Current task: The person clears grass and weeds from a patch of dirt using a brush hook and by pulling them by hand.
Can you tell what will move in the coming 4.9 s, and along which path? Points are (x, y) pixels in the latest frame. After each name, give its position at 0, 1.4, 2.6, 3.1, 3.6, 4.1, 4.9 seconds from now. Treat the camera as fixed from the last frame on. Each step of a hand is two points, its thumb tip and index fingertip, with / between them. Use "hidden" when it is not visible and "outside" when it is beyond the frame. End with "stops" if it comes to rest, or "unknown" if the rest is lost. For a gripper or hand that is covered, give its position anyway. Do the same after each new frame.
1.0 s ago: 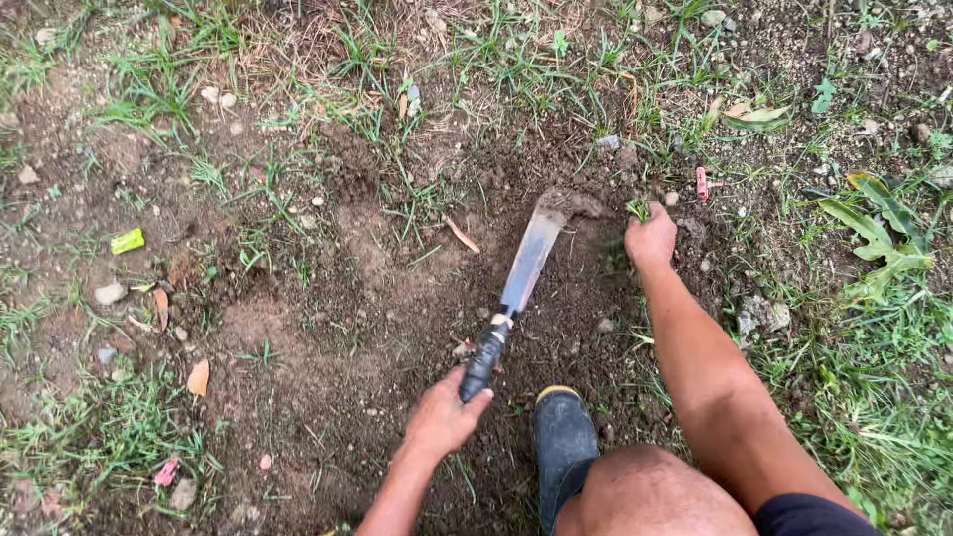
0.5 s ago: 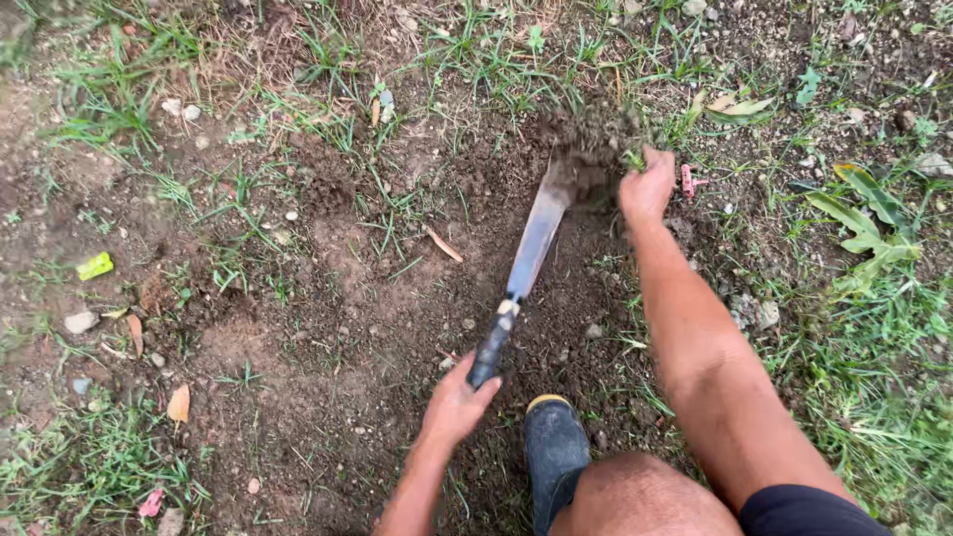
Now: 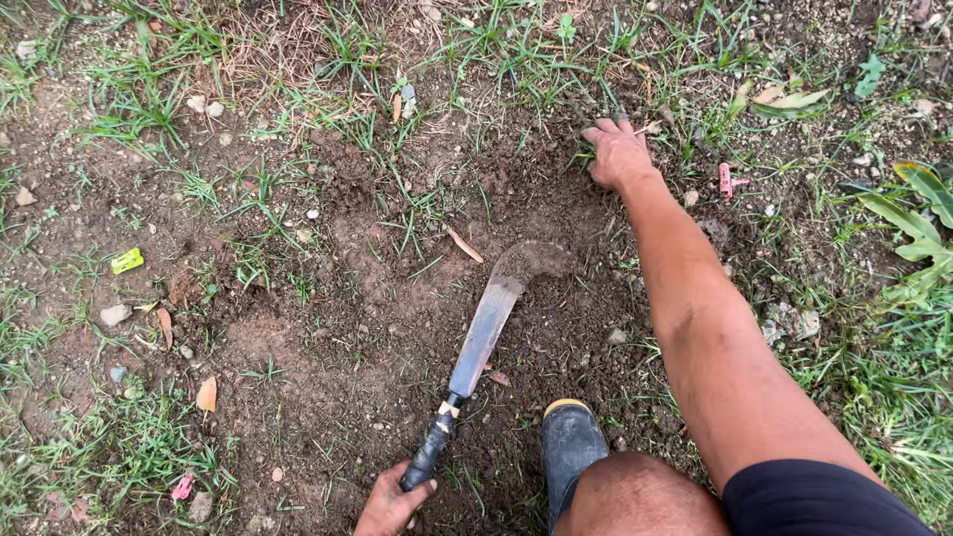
brush hook with black handle: (472, 360) (524, 270) (417, 426) (447, 502) outside outside outside
bunch of green grass and weeds: (587, 155) (625, 122) (617, 270) (698, 346) (667, 340) (625, 361) (672, 492)
left hand: (436, 493)/(431, 482) (508, 378)/(491, 372) outside outside outside outside outside
right hand: (601, 176)/(592, 141) (626, 137)/(628, 126) (614, 299)/(608, 262) (688, 382)/(696, 353) (678, 377)/(684, 346) (644, 382)/(642, 346) (693, 515)/(675, 465)

